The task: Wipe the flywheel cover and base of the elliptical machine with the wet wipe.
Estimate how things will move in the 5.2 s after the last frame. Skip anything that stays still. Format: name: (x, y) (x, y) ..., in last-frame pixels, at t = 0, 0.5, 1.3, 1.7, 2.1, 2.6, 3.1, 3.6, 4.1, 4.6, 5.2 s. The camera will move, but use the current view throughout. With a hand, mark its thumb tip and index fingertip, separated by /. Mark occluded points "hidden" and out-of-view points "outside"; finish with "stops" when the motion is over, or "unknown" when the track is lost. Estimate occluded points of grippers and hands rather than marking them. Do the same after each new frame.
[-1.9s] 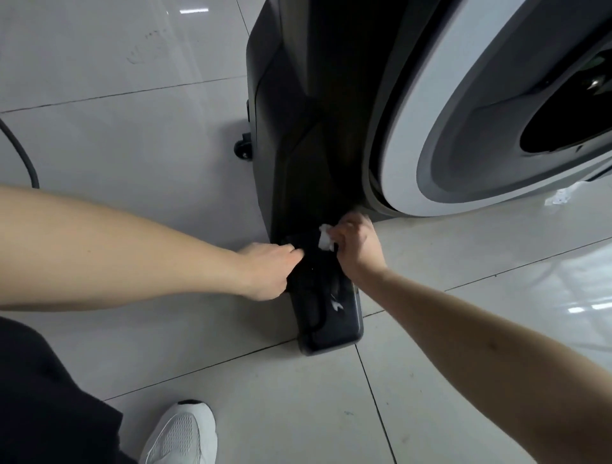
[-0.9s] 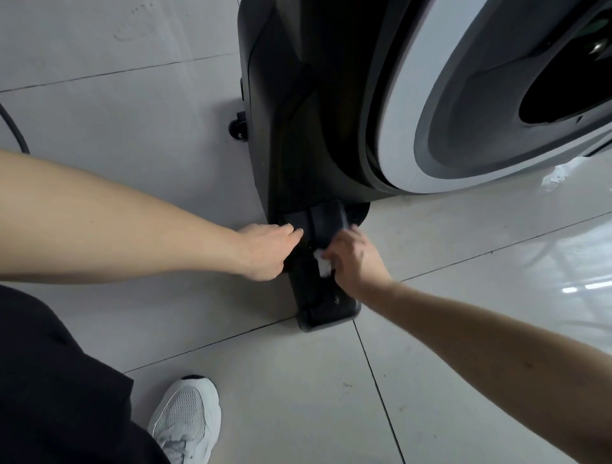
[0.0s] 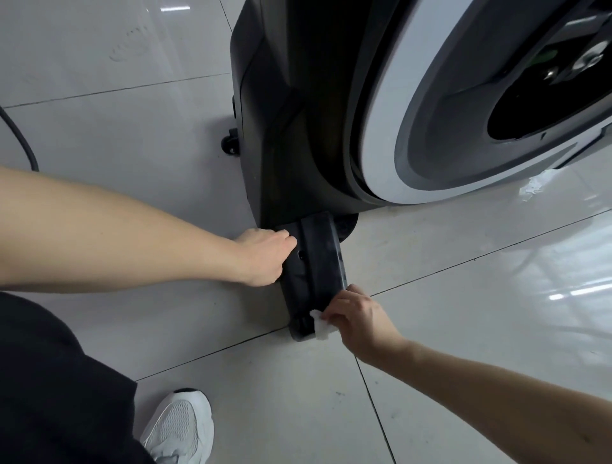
white wet wipe: (322, 325) (332, 299) (327, 260) (333, 298) (327, 216) (325, 294) (283, 254) (283, 276) (273, 276) (306, 313) (322, 258)
left hand: (276, 256)/(287, 247) (316, 285)/(313, 287) (293, 263)/(305, 245) (286, 272)/(309, 234) (278, 270)/(308, 236) (264, 261)/(289, 252) (231, 273)/(237, 277) (232, 282)/(231, 287) (233, 283)/(230, 287) (265, 285)/(262, 289) (261, 289)/(259, 292)
right hand: (328, 313)/(324, 320) (348, 297)/(340, 291) (318, 269)/(347, 246) (320, 311)/(345, 285) (319, 221)/(333, 215) (313, 319)/(337, 279) (277, 275)/(291, 234) (284, 294)/(288, 254) (273, 289)/(269, 252) (309, 337)/(309, 294) (310, 275)/(334, 243)

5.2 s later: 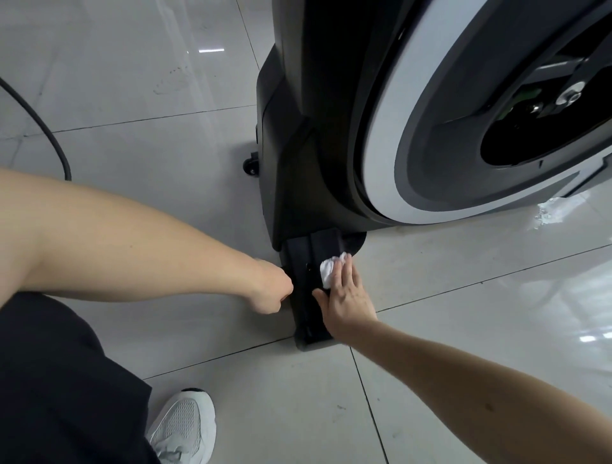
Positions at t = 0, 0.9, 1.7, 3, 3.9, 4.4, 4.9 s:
white wet wipe: (329, 270) (324, 345) (323, 255) (300, 162) (307, 208) (294, 220) (303, 202)
left hand: (270, 295)/(268, 299) (275, 299)/(271, 301) (263, 295)/(260, 298) (264, 148)/(261, 159) (258, 205)/(262, 206) (241, 213)/(244, 213) (212, 212)/(214, 218)
right hand: (316, 286)/(341, 257) (346, 347)/(330, 345) (337, 261)/(332, 263) (311, 154)/(308, 160) (319, 206)/(308, 206) (304, 217)/(295, 216) (294, 207)/(290, 212)

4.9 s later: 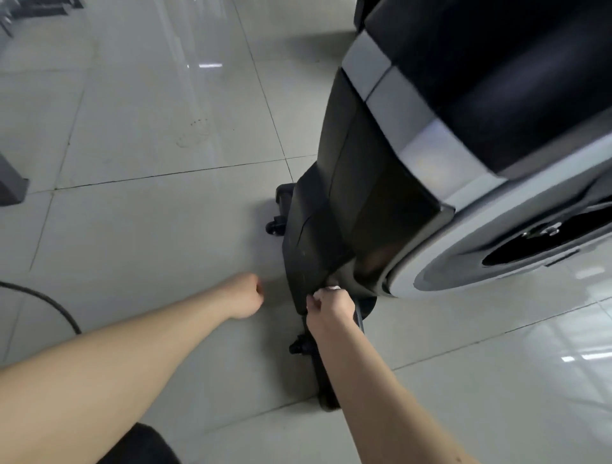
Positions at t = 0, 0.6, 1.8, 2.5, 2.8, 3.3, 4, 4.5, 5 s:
white wet wipe: (332, 288) hidden hidden hidden hidden hidden hidden outside outside

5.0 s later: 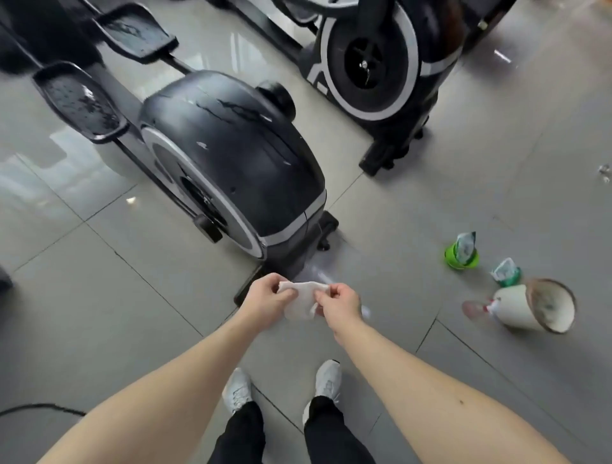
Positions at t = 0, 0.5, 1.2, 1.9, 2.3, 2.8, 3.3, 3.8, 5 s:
white wet wipe: (303, 298) (306, 280) (313, 244) (306, 241) (304, 237) (294, 240) (268, 249) (302, 221) (323, 199)
left hand: (292, 293)/(291, 292) (307, 286)/(311, 285) (288, 270)/(291, 263) (283, 265)/(283, 260) (275, 257)/(275, 261) (272, 250)/(268, 257) (265, 248)/(264, 249) (261, 251)/(265, 242) (268, 251)/(265, 241)
right hand: (315, 295)/(320, 295) (306, 279)/(307, 280) (317, 242)/(315, 239) (308, 239)/(308, 235) (309, 234)/(308, 231) (296, 240)/(298, 238) (272, 248)/(271, 250) (305, 218)/(305, 220) (324, 198)/(322, 193)

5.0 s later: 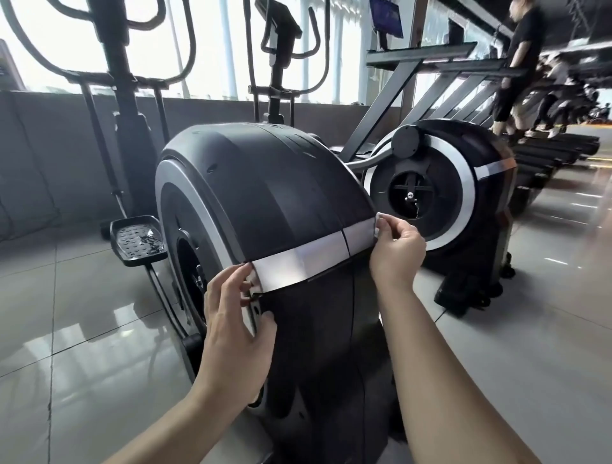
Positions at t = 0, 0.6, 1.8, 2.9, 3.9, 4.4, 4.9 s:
white wet wipe: (378, 224) (363, 266) (328, 331) (353, 334) (378, 355) (371, 376) (374, 360)
left hand: (263, 315)/(254, 266) (268, 328)/(261, 277) (275, 352)/(265, 300) (306, 387)/(324, 353) (328, 421)/(344, 392) (329, 416)/(346, 389) (343, 417)/(350, 397)
right hand: (379, 218)/(374, 215) (372, 261)/(367, 251) (336, 324)/(329, 322) (358, 329)/(352, 324) (380, 347)/(377, 344) (375, 373)/(373, 372) (381, 355)/(380, 358)

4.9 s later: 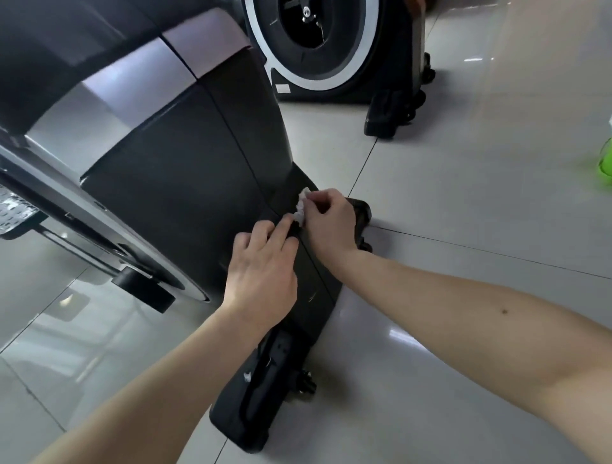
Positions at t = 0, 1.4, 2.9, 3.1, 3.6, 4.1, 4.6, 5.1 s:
white wet wipe: (300, 206) (333, 258) (317, 264) (312, 241) (322, 267) (328, 263) (341, 264) (316, 254)
left hand: (284, 268)/(287, 249) (291, 270)/(291, 261) (290, 263)/(295, 262) (290, 265)/(294, 261) (291, 267)/(295, 265) stops
right hand: (305, 197)/(306, 201) (332, 251)/(329, 254) (322, 259)/(318, 259) (318, 235)/(314, 236) (328, 262)/(324, 263) (335, 260)/(331, 259) (340, 262)/(338, 262) (324, 252)/(320, 249)

